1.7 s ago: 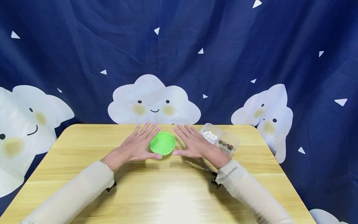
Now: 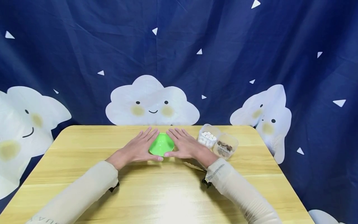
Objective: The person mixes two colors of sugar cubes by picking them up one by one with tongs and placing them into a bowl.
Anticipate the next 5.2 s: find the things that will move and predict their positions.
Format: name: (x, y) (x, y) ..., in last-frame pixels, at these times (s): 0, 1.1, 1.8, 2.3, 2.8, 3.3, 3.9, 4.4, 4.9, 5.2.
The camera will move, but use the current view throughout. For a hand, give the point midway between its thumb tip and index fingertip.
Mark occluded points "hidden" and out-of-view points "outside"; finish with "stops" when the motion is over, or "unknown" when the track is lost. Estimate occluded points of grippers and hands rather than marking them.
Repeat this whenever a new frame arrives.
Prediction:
green plastic bowl: (162, 145) (162, 145) (163, 145) (163, 145) (166, 148) (167, 150) (168, 152) (170, 153) stops
left hand: (159, 145) (160, 146) (161, 147) (160, 147) (162, 150) (163, 152) (165, 153) (167, 155) stops

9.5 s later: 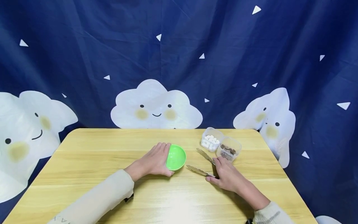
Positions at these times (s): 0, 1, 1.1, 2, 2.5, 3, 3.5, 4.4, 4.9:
metal tongs with black handle: (214, 170) (211, 168) (212, 168) (218, 165) (220, 166) (223, 162) (229, 154) (240, 136) (239, 130)
right hand: (209, 169) (209, 169) (209, 168) (211, 164) (213, 163) (217, 159) (223, 153) (232, 139) (231, 134)

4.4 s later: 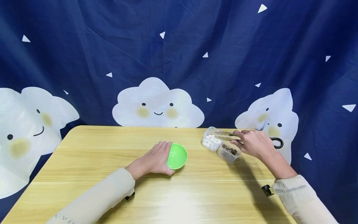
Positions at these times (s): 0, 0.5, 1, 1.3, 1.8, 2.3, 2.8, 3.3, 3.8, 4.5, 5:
metal tongs with black handle: (248, 139) (245, 132) (242, 129) (238, 127) (234, 126) (231, 125) (230, 126) (230, 127) (230, 128) (234, 131) (236, 132)
right hand: (234, 139) (233, 134) (231, 132) (228, 127) (224, 127) (222, 127) (221, 128) (222, 129) (223, 130) (225, 129) (227, 130)

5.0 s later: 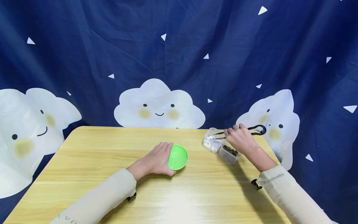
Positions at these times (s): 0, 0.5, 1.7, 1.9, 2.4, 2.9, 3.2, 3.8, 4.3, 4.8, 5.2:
metal tongs with black handle: (237, 133) (240, 134) (237, 141) (235, 142) (230, 145) (224, 147) (221, 149) (217, 151) (212, 152) (207, 152) (205, 154)
white sugar cube: (210, 138) (212, 134) (207, 136) (205, 137) (198, 139) (193, 142) (188, 145) (185, 148) (182, 150) (178, 151) (176, 153)
right hand: (228, 131) (231, 132) (227, 137) (225, 138) (221, 140) (212, 144) (209, 146) (206, 148) (202, 151) (196, 153) (195, 154)

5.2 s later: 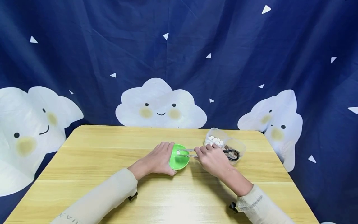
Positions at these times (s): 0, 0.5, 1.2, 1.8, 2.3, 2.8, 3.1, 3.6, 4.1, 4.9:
metal tongs with black handle: (207, 154) (206, 154) (205, 154) (208, 153) (212, 151) (219, 150) (225, 146) (236, 139) (242, 136) (243, 131)
white sugar cube: (178, 152) (177, 154) (177, 163) stops
right hand: (196, 154) (196, 156) (194, 156) (196, 154) (198, 150) (205, 147) (210, 144) (222, 137) (228, 135) (229, 132)

